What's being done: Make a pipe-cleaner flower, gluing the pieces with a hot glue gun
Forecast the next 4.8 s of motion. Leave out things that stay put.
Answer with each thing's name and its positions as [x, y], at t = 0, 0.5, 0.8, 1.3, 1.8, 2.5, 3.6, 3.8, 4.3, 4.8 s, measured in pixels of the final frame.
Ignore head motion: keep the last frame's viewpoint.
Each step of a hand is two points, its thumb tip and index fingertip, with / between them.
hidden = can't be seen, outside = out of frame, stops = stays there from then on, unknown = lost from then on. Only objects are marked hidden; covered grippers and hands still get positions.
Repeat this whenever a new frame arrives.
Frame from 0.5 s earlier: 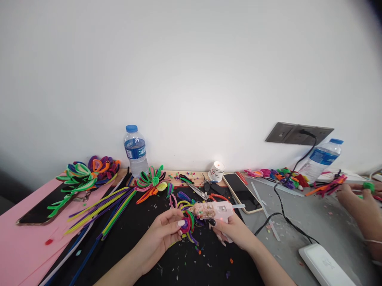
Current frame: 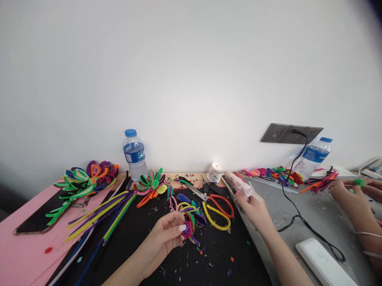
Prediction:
pink hot glue gun: [244, 189] [277, 197] [277, 200] stops
purple and pink pipe-cleaner coil: [187, 230] [182, 218] [175, 210] [170, 204] [176, 210] [179, 212] [184, 219] stops
yellow pipe cleaner: [167, 249] [167, 249] [167, 249] [150, 261] [161, 233] [178, 223] [195, 207] [194, 206] [193, 209] [193, 210]
left hand: [187, 226]/[184, 222] [181, 217]/[178, 213] [172, 209]/[171, 204] [166, 204]/[164, 199] [174, 210]/[171, 205] [179, 213]/[174, 210] [181, 220]/[180, 221] stops
right hand: [237, 194]/[235, 189] [280, 205]/[283, 205] [278, 203]/[282, 201] [184, 239]/[181, 244] [193, 226]/[195, 226] [200, 223]/[201, 218] [198, 213]/[197, 214] [198, 214]/[196, 214] [198, 216]/[194, 217] [198, 217]/[194, 218]

